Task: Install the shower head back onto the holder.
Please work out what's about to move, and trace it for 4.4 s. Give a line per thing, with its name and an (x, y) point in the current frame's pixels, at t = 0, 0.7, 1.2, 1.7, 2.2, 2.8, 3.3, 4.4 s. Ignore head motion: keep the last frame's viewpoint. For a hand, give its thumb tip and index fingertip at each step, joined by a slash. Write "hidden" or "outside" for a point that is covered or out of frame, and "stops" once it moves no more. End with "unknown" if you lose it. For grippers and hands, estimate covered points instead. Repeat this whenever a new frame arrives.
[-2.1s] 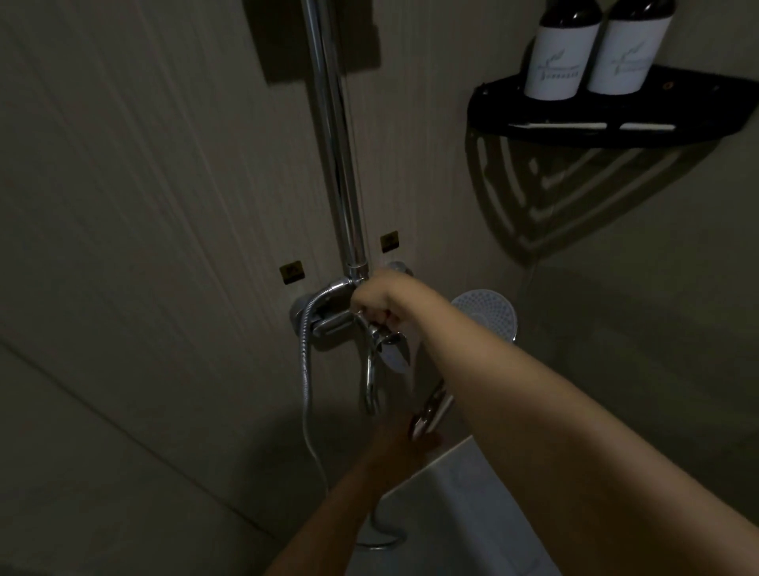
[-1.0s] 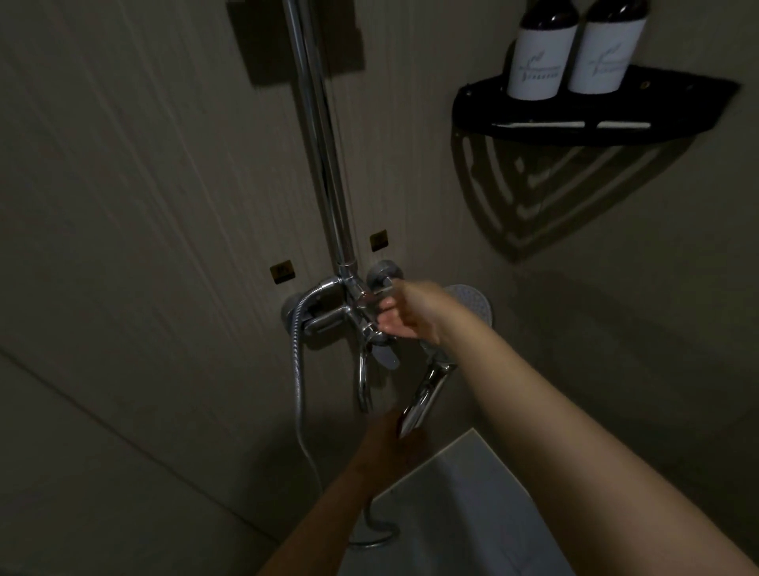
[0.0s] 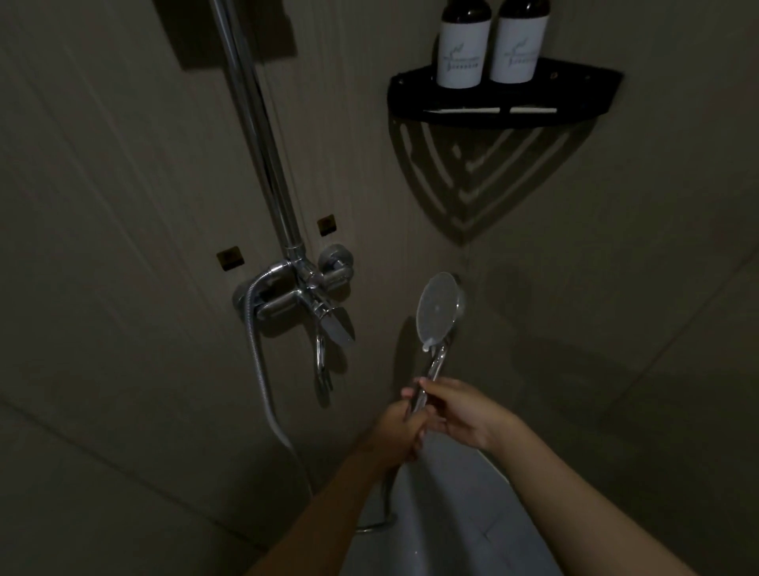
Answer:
chrome handheld shower head: (435, 350) (470, 404) (475, 396) (484, 398) (491, 400) (506, 411) (530, 417) (557, 432)
left hand: (428, 408)/(425, 426) (332, 324)/(339, 321) (332, 325)/(344, 325) (330, 324)/(340, 323) (332, 326)/(346, 324) (334, 330)/(345, 324) (332, 332)/(344, 331) (342, 338)/(347, 337)
right hand: (417, 381)/(414, 387) (453, 429)/(450, 436) (458, 425)/(455, 429) (468, 427)/(464, 429) (473, 430)/(472, 435) (490, 439)/(488, 439) (513, 442)/(515, 444) (536, 450)/(539, 453)

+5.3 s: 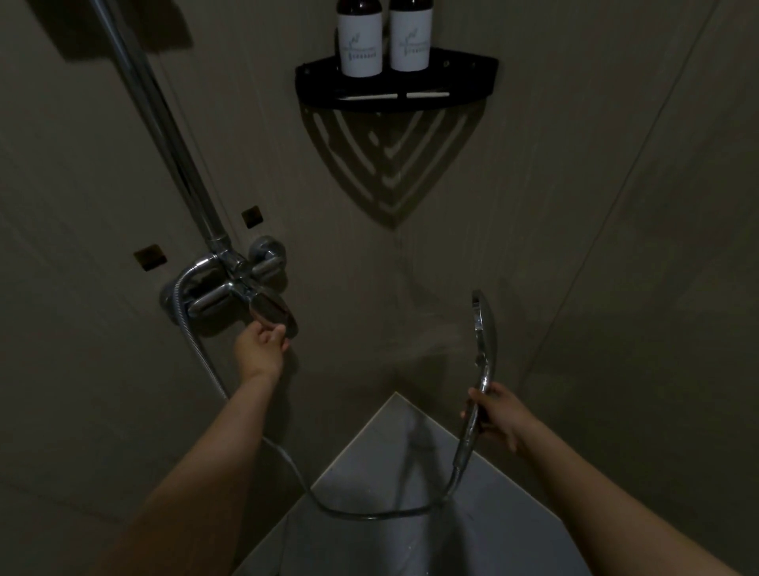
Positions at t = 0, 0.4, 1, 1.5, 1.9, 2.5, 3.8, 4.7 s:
chrome handheld shower head: (485, 368) (478, 365) (475, 358) (472, 339) (448, 301) (429, 201) outside outside
flexible metal shower hose: (296, 474) (296, 474) (296, 474) (296, 474) (296, 474) (296, 474) (231, 50) (212, 93)
left hand: (279, 329)/(282, 328) (277, 328)/(278, 332) (276, 330)/(279, 331) (303, 364)/(293, 362) (396, 360)/(394, 351) (420, 314)/(425, 313) outside outside
right hand: (468, 392)/(470, 389) (463, 391)/(466, 390) (462, 386)/(463, 386) (461, 367)/(460, 369) (438, 332)/(437, 330) (416, 242)/(411, 237) outside outside

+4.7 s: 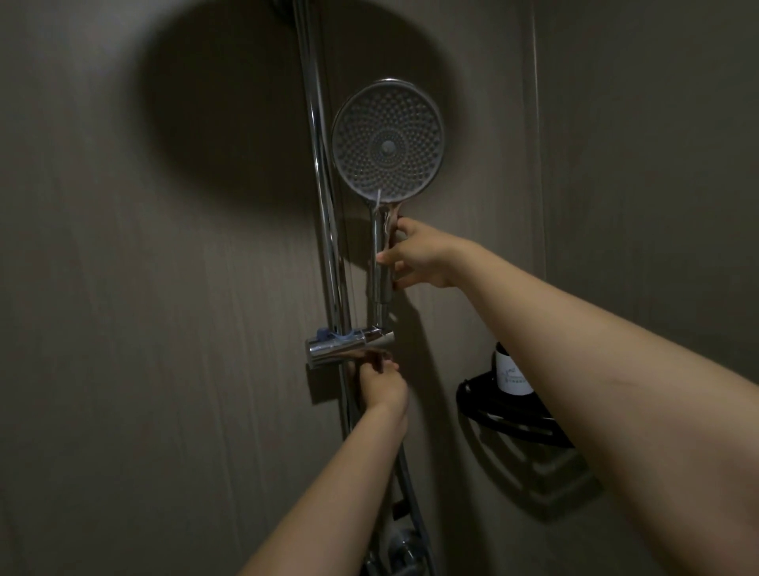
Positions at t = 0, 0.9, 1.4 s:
chrome handheld shower head: (384, 204) (373, 233) (378, 234)
flexible metal shower hose: (404, 475) (410, 508) (411, 516)
left hand: (388, 362)/(394, 358) (387, 380)/(391, 375) (391, 379)/(386, 372)
right hand: (379, 264)/(373, 234) (377, 289)/(374, 268) (375, 306)/(379, 284)

